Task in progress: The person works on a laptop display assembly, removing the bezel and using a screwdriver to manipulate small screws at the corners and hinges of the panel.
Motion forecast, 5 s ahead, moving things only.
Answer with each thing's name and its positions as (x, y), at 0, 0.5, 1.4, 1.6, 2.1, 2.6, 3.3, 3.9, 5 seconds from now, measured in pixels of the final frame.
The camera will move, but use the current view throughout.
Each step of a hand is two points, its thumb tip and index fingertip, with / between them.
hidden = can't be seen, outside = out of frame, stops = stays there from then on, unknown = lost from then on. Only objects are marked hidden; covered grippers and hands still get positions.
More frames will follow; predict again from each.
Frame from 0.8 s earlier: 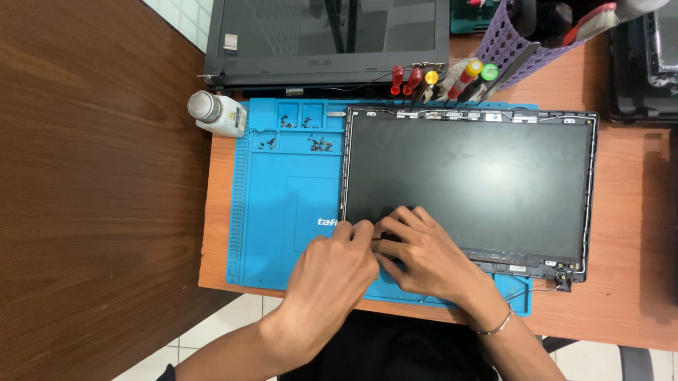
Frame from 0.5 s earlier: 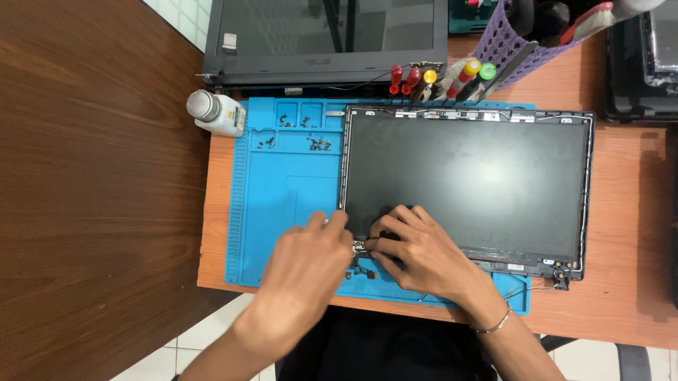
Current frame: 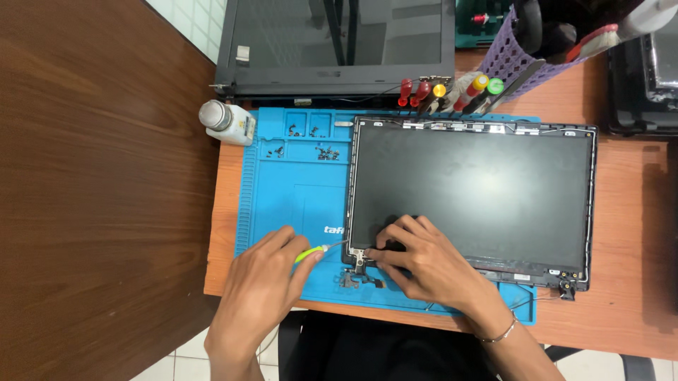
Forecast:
laptop display panel without bezel: (471, 201) (471, 201) (466, 206) (454, 211) (384, 233) (385, 230) (379, 232) stops
lime green screwdriver: (316, 251) (329, 212) (324, 207) (304, 219) (238, 248) (246, 240) (273, 220) (245, 159) (255, 137)
left hand: (319, 253)/(303, 256) (323, 215)/(332, 222) (316, 211)/(338, 211) (295, 218)/(312, 239) (228, 250)/(252, 264) (238, 245)/(259, 261) (266, 225)/(268, 229) (240, 164)/(238, 159) (250, 136)/(249, 136)
right hand: (383, 267)/(374, 260) (494, 227)/(502, 201) (582, 225)/(590, 203) (573, 235)/(580, 211) (502, 247)/(504, 228) (497, 243)/(502, 222) (432, 210)/(438, 187) (323, 152)/(318, 130) (306, 140)/(303, 123)

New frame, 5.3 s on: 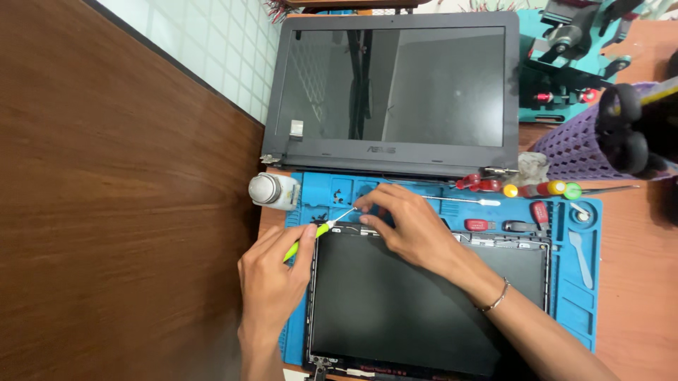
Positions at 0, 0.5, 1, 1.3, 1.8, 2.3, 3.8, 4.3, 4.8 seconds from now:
lime green screwdriver: (321, 230) (348, 253) (366, 273) (366, 279) (367, 294) (381, 296) (558, 288) (580, 286) (564, 287)
tiny screw: (356, 207) (386, 233) (410, 251) (412, 256) (419, 267) (427, 273) (542, 265) (556, 261) (550, 262)
left hand: (311, 230)/(308, 228) (338, 251)/(334, 250) (356, 269)/(352, 269) (357, 273)/(354, 278) (353, 288)/(353, 286) (371, 292)/(368, 290) (553, 297)/(547, 282) (572, 292)/(566, 279) (554, 292)/(548, 282)
right hand: (364, 220)/(361, 206) (392, 237)/(391, 231) (414, 256)/(410, 247) (414, 266)/(407, 252) (422, 274)/(415, 265) (431, 279)/(429, 273) (551, 272)/(556, 262) (564, 265)/(565, 256) (556, 269)/(557, 261)

